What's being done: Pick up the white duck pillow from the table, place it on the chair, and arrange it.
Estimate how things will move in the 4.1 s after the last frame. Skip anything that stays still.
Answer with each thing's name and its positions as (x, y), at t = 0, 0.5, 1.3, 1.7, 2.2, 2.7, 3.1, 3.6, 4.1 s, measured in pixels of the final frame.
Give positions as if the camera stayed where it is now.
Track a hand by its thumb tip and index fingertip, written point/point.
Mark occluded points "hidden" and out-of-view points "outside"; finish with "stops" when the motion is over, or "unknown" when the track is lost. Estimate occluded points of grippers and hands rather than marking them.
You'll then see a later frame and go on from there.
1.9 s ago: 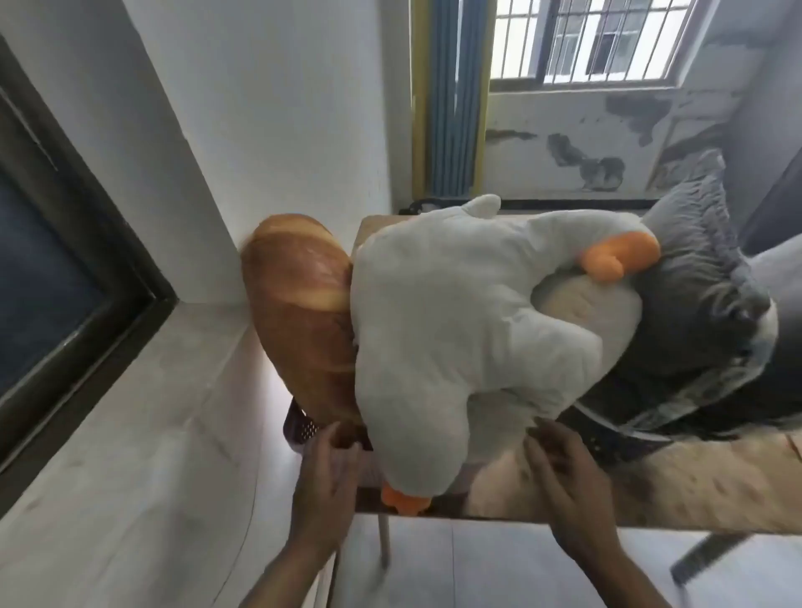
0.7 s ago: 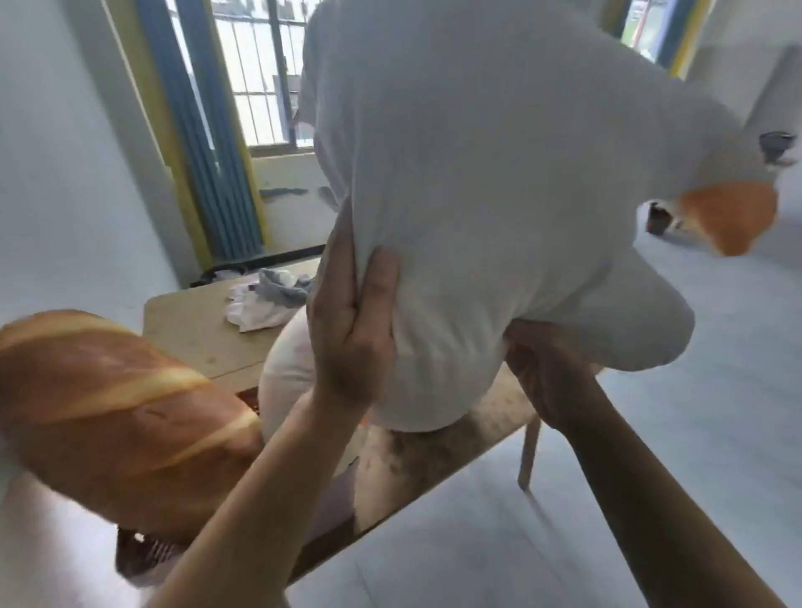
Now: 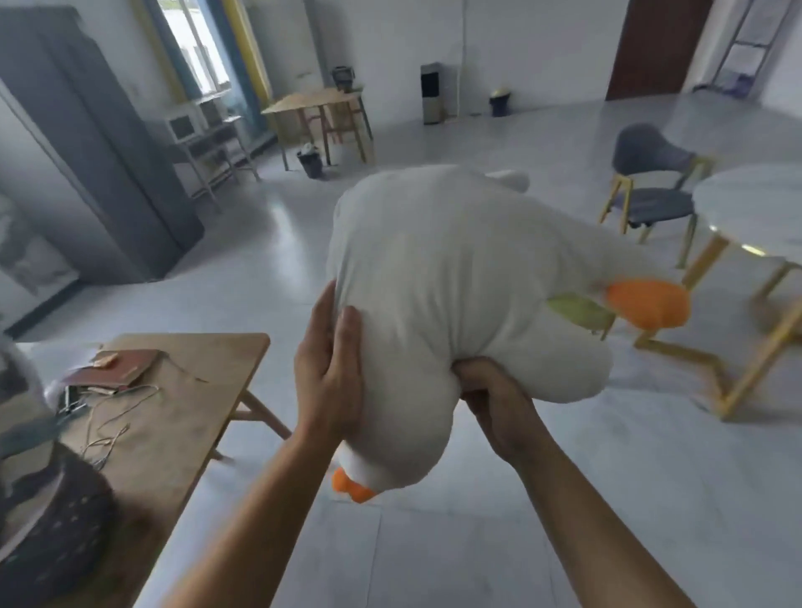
white duck pillow: (445, 282) (510, 225) (535, 125) (517, 95) (574, 82) (644, 80) (660, 90) (674, 146) (666, 161)
left hand: (350, 310)/(343, 278) (463, 228)/(449, 229) (500, 136)/(506, 134) (490, 107)/(491, 105) (555, 94)/(560, 93) (630, 79)/(631, 87) (662, 87)/(659, 98) (662, 146)/(656, 154) (652, 157)/(643, 158)
right hand: (453, 377)/(445, 374) (510, 279)/(505, 275) (527, 155)/(529, 153) (518, 106)/(519, 108) (570, 82)/(584, 92) (636, 88)/(655, 91) (638, 107)/(665, 102) (641, 159)/(656, 156) (660, 171)/(662, 175)

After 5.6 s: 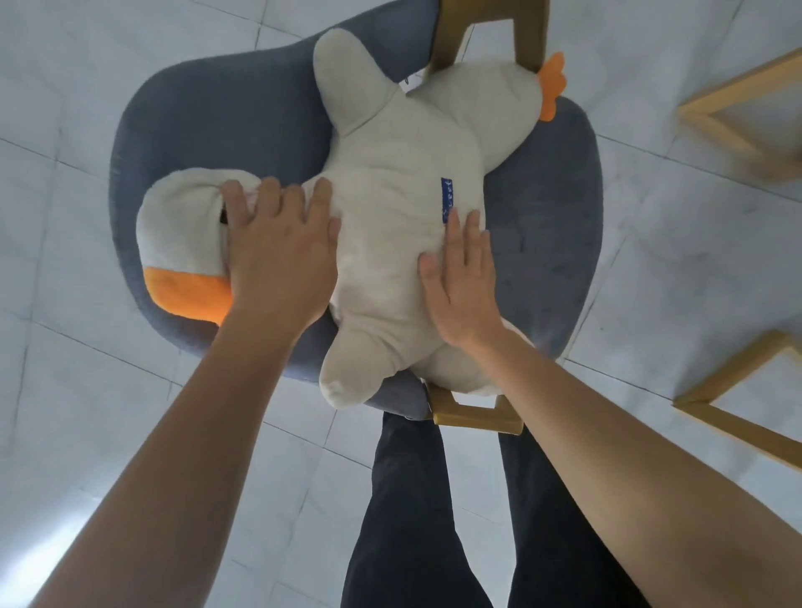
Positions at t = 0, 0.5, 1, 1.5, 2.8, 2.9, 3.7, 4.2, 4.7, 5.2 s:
white duck pillow: (395, 219) (400, 222) (393, 215) (388, 235) (395, 229) (398, 226) (398, 233) (403, 232) (404, 274) (404, 274)
left hand: (326, 216)/(309, 177) (305, 243)/(306, 191) (416, 260)/(408, 206) (396, 353)/(380, 296) (421, 257)/(402, 211) (402, 212)/(379, 162) (374, 223)/(358, 178) (388, 233)/(372, 189) (361, 389)/(339, 340) outside
right hand: (424, 253)/(452, 212) (470, 213)/(511, 193) (439, 358)/(477, 286) (471, 375)/(493, 307) (460, 239)/(456, 209) (463, 226)/(459, 207) (463, 119)/(491, 79) (456, 329)/(481, 275) (519, 352)/(530, 317) outside/(679, 596)

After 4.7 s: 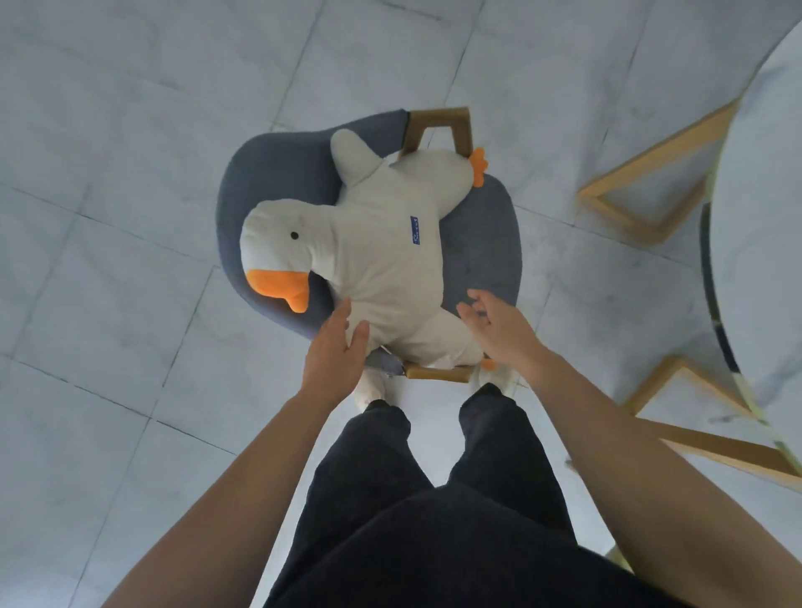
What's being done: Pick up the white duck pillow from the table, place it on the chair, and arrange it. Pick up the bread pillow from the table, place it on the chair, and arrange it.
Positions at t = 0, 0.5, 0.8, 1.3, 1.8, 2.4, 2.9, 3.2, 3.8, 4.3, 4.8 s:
left hand: (362, 320)/(346, 297) (192, 429)/(136, 386) outside outside outside unknown
right hand: (461, 303)/(469, 291) (500, 315)/(490, 279) (421, 444)/(395, 397) outside outside unknown

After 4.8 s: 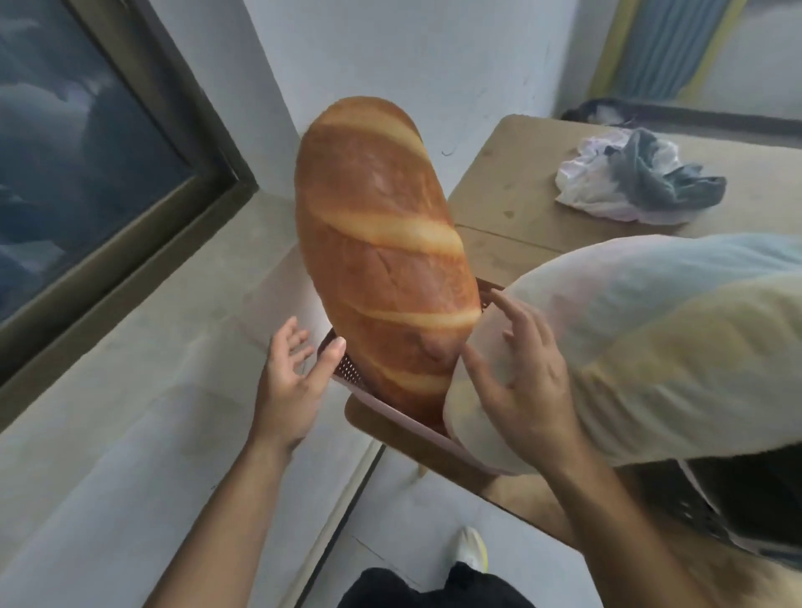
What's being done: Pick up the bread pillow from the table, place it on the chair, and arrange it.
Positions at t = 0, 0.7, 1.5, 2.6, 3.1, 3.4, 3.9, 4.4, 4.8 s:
bread loaf pillow: (382, 257) (384, 209) outside hidden hidden hidden hidden hidden hidden
pastel striped cloud pillow: (639, 351) (625, 358) (232, 408) hidden hidden hidden hidden hidden hidden
left hand: (343, 342)/(297, 316) (391, 265)/(349, 217) outside unknown
right hand: (466, 345)/(494, 295) (453, 411)/(465, 350) (158, 236)/(416, 94) unknown

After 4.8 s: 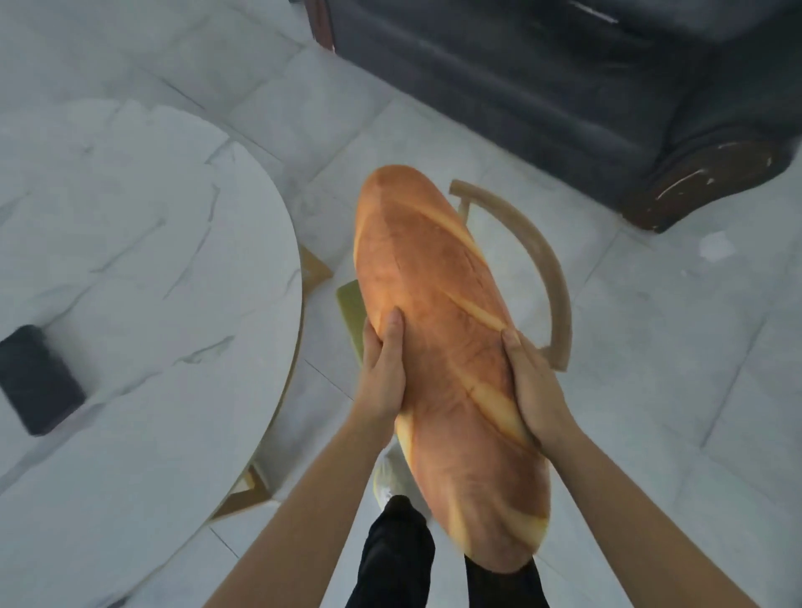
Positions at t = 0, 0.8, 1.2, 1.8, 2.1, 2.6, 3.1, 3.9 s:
bread loaf pillow: (449, 364) (458, 299) (459, 294) (459, 300) (457, 293) (449, 288) (455, 290) (468, 298)
left hand: (395, 307)/(386, 304) (430, 277)/(419, 290) (451, 298)/(421, 292) (483, 343)/(420, 317) (488, 342)/(425, 316) (435, 324)/(412, 307) (422, 276)/(409, 262) (453, 366)/(435, 351)
right hand: (511, 320)/(495, 318) (486, 284)/(504, 270) (490, 291)/(504, 274) (405, 265)/(402, 238) (386, 271)/(384, 233) (429, 278)/(430, 244) (448, 300)/(448, 272) (483, 355)/(487, 322)

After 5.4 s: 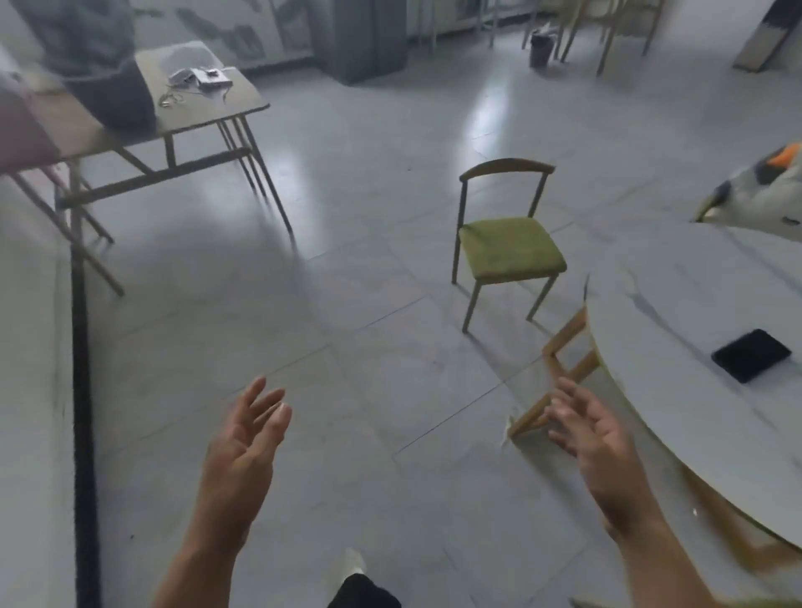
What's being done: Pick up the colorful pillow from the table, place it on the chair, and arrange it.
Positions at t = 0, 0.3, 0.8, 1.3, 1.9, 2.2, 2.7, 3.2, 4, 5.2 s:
pastel striped cloud pillow: hidden outside outside outside outside outside outside outside (98, 37) (453, 90)
left hand: (281, 413)/(267, 377) (122, 352)/(107, 329) (71, 225)/(53, 212) outside outside outside outside outside (76, 47)/(92, 45) (436, 63)/(448, 77)
right hand: (556, 406)/(556, 383) (332, 311)/(340, 287) (222, 201)/(226, 188) (103, 128)/(106, 120) (33, 74)/(36, 67) (7, 69)/(10, 63) outside outside (96, 66)/(115, 58) (435, 117)/(461, 144)

